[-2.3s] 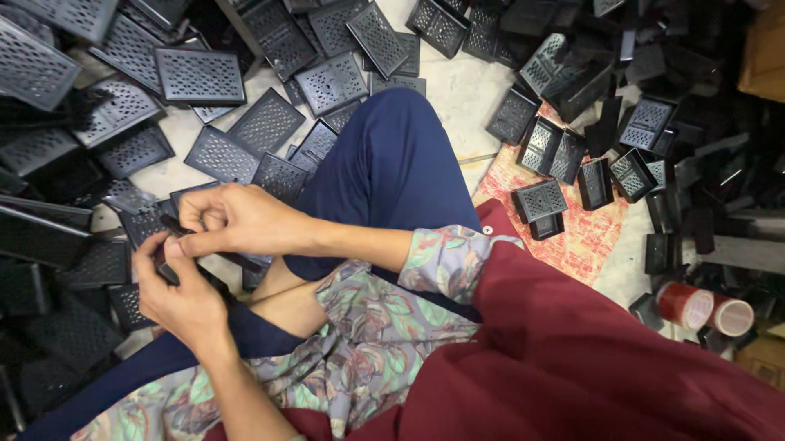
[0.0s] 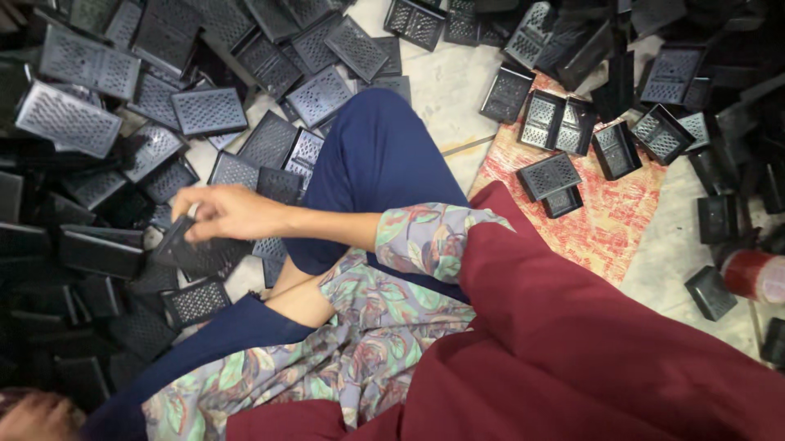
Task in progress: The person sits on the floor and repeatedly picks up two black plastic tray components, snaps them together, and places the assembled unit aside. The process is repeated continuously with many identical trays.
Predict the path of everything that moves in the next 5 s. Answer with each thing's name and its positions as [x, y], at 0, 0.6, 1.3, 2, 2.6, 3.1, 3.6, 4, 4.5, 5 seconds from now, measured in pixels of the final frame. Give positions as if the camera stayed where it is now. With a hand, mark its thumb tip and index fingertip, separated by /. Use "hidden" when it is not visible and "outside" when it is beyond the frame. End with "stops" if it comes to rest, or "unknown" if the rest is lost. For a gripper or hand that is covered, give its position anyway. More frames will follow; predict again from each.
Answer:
black plastic tray: [196, 251] [212, 263] [198, 265] [181, 268] [179, 277] [189, 296] [208, 280] [234, 244] [228, 217] [228, 217]
black plastic tray: hidden hidden hidden hidden hidden hidden hidden [228, 154] [230, 85] [217, 122]
black plastic tray: hidden hidden hidden hidden hidden hidden hidden hidden [169, 126] [179, 149]
left hand: [36, 352]/[2, 349] [224, 253]/[223, 248] [217, 253]/[222, 241] [134, 293]/[157, 263] [126, 293]/[150, 259] [119, 320]/[148, 275] [155, 269]/[194, 236] [172, 226]/[191, 205] [194, 134]/[144, 105] [145, 117]/[123, 103]
right hand: [189, 240]/[181, 222] [245, 289]/[186, 237] [211, 159]/[200, 125] [152, 288]/[107, 241] [166, 313]/[137, 251] [191, 267]/[174, 247] unknown

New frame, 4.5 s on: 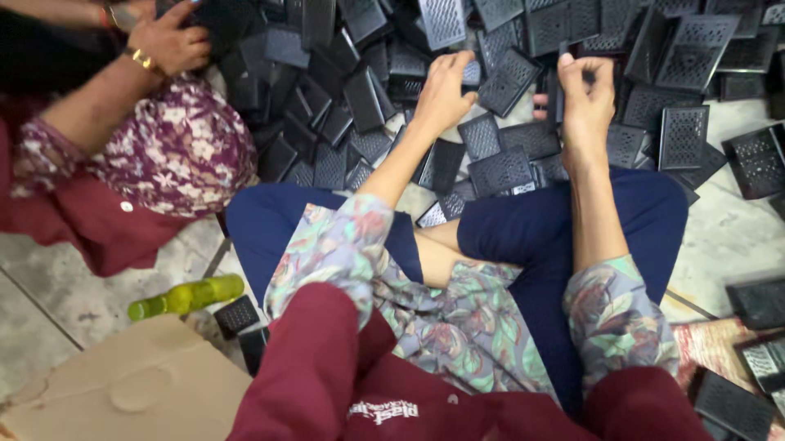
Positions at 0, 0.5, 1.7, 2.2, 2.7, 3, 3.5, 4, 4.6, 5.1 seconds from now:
black plastic tray: [556, 96] [525, 113] [423, 135] [466, 279] stops
black plastic tray: [467, 74] [461, 95] [408, 133] hidden hidden hidden hidden hidden hidden hidden
black plastic tray: hidden hidden hidden hidden hidden [483, 140] [438, 201] [420, 193] stops
left hand: [474, 92]/[470, 49] [469, 60]/[465, 40] [371, 104]/[401, 110] [465, 237]/[447, 238] [458, 210]/[455, 212] [421, 173]/[429, 172] [406, 159]/[434, 159] [393, 154]/[426, 154] [391, 155]/[421, 160] [396, 156]/[427, 161]
right hand: [564, 56]/[568, 64] [512, 78]/[511, 77] [429, 155]/[427, 123] [546, 94]/[544, 90] unknown

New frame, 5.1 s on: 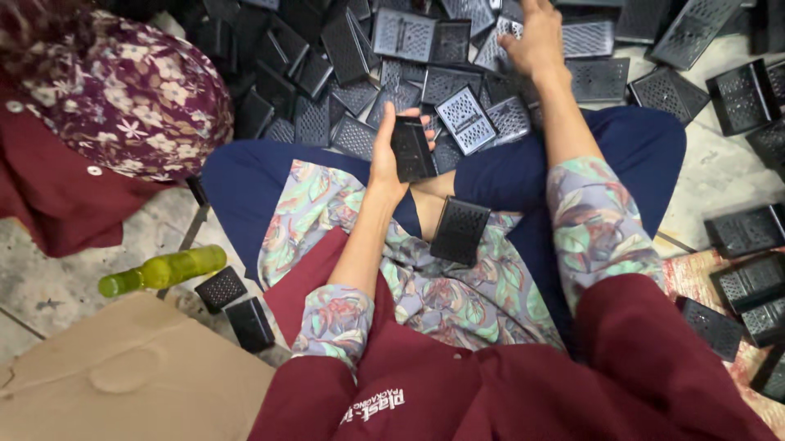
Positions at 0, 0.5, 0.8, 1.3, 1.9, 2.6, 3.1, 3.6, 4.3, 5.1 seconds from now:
black plastic tray: [460, 230] [460, 230] [460, 230] [460, 230] [460, 230] [460, 230] [424, 185] [412, 181] hidden hidden
black plastic tray: [412, 148] [414, 146] [411, 146] [404, 138] [387, 129] [456, 64] [444, 148] [442, 152] [428, 111] hidden
left hand: [384, 108]/[415, 114] [390, 106]/[418, 112] [386, 104]/[415, 110] [364, 104]/[397, 104] [354, 111]/[383, 103] [464, 196]/[461, 174] [418, 141]/[415, 133] [432, 151]/[422, 125] [374, 97]/[395, 81] [363, 115]/[379, 102]
right hand: [489, 44]/outside [472, 76]/[492, 33] [474, 100]/[482, 42] [424, 91]/[426, 70] [380, 145]/[385, 95] [476, 68]/[490, 53] [458, 118]/[451, 124] [457, 129]/[441, 111] [414, 111]/[406, 90] [432, 99]/[427, 76]

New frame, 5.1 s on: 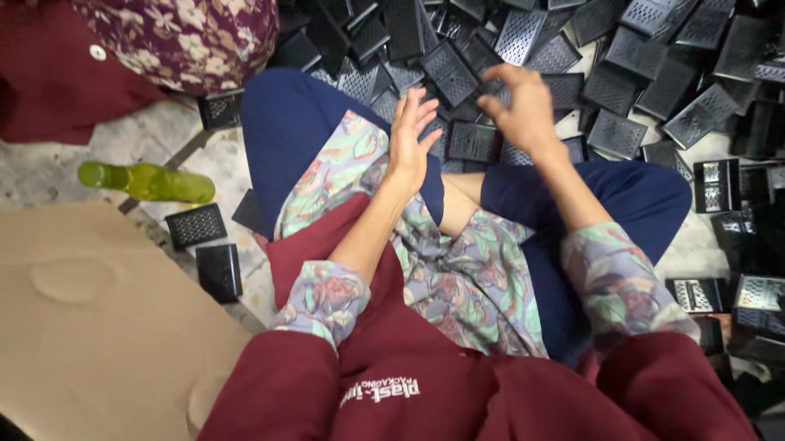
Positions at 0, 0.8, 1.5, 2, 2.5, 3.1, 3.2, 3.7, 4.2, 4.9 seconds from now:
black plastic tray: [493, 93] [431, 119] [443, 126] [430, 130] [424, 116] [432, 118] [432, 116] [421, 115] [428, 115] [486, 227]
black plastic tray: hidden [548, 99] [460, 119] [433, 137] [426, 122] [433, 124] [433, 122] hidden hidden hidden
left hand: [408, 96]/[421, 90] [396, 83]/[428, 87] [417, 87]/[448, 91] [406, 89]/[436, 94] [398, 90]/[424, 95] [408, 89]/[437, 93] [408, 90]/[436, 92] [386, 96]/[417, 100] [397, 94]/[422, 98] [495, 178]/[492, 171]
right hand: [480, 104]/[483, 81] [557, 108]/[556, 68] [449, 119]/[467, 84] [437, 130]/[445, 98] [421, 140]/[435, 101] [435, 120]/[441, 92] [436, 120]/[442, 90] [431, 135]/[435, 94] [432, 142]/[438, 98] [506, 102]/[506, 95]

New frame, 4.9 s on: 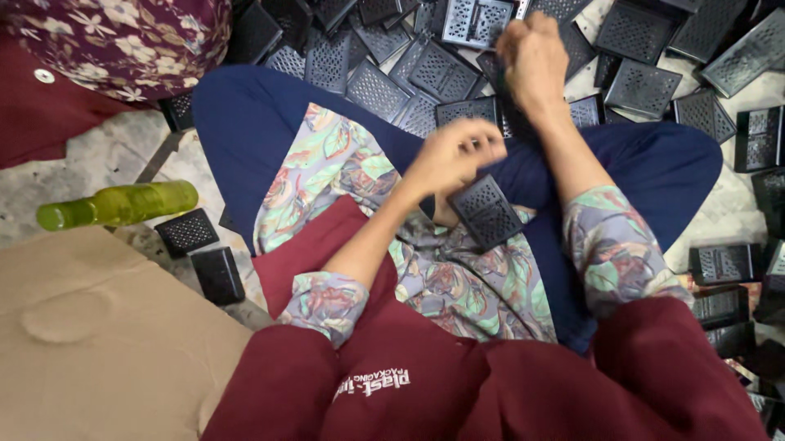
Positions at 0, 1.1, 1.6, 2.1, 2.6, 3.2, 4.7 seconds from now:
black plastic tray: [486, 212] [486, 212] [486, 212] [486, 212] [486, 212] [486, 212] [511, 123]
black plastic tray: [503, 80] [421, 97] [432, 103] [419, 102] [419, 110] [420, 110] [509, 161]
black plastic tray: hidden hidden [529, 46] [449, 106] [435, 111] [433, 109] hidden
left hand: [494, 150]/[492, 140] [401, 55]/[416, 44] [385, 52]/[451, 50] [376, 53]/[430, 49] [385, 60]/[428, 59] [381, 62]/[423, 61] [492, 109]/[500, 100]
right hand: [506, 53]/[506, 44] [503, 75]/[492, 61] [522, 56]/[540, 44] [441, 122]/[451, 79] [419, 115]/[430, 79] [422, 116]/[429, 82] [534, 137]/[523, 122]

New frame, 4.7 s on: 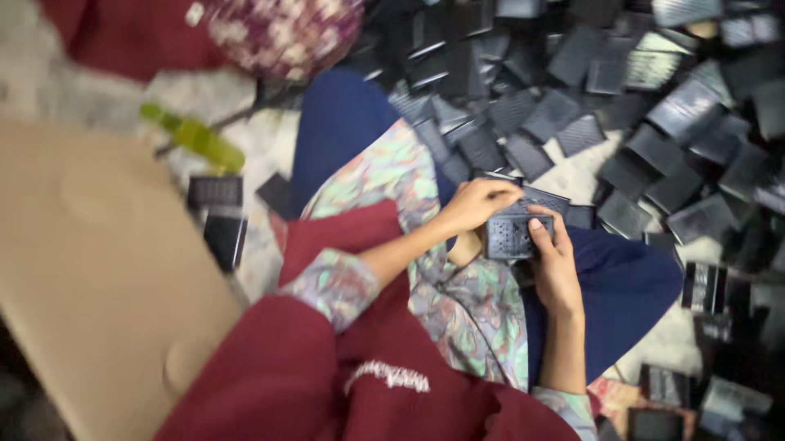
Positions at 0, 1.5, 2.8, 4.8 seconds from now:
left hand: [513, 195]/[518, 192] [486, 137]/[494, 138] [511, 146]/[515, 159] unknown
right hand: [545, 222]/[536, 210] [458, 99]/[467, 61] [506, 138]/[519, 107] [562, 105]/[581, 87]

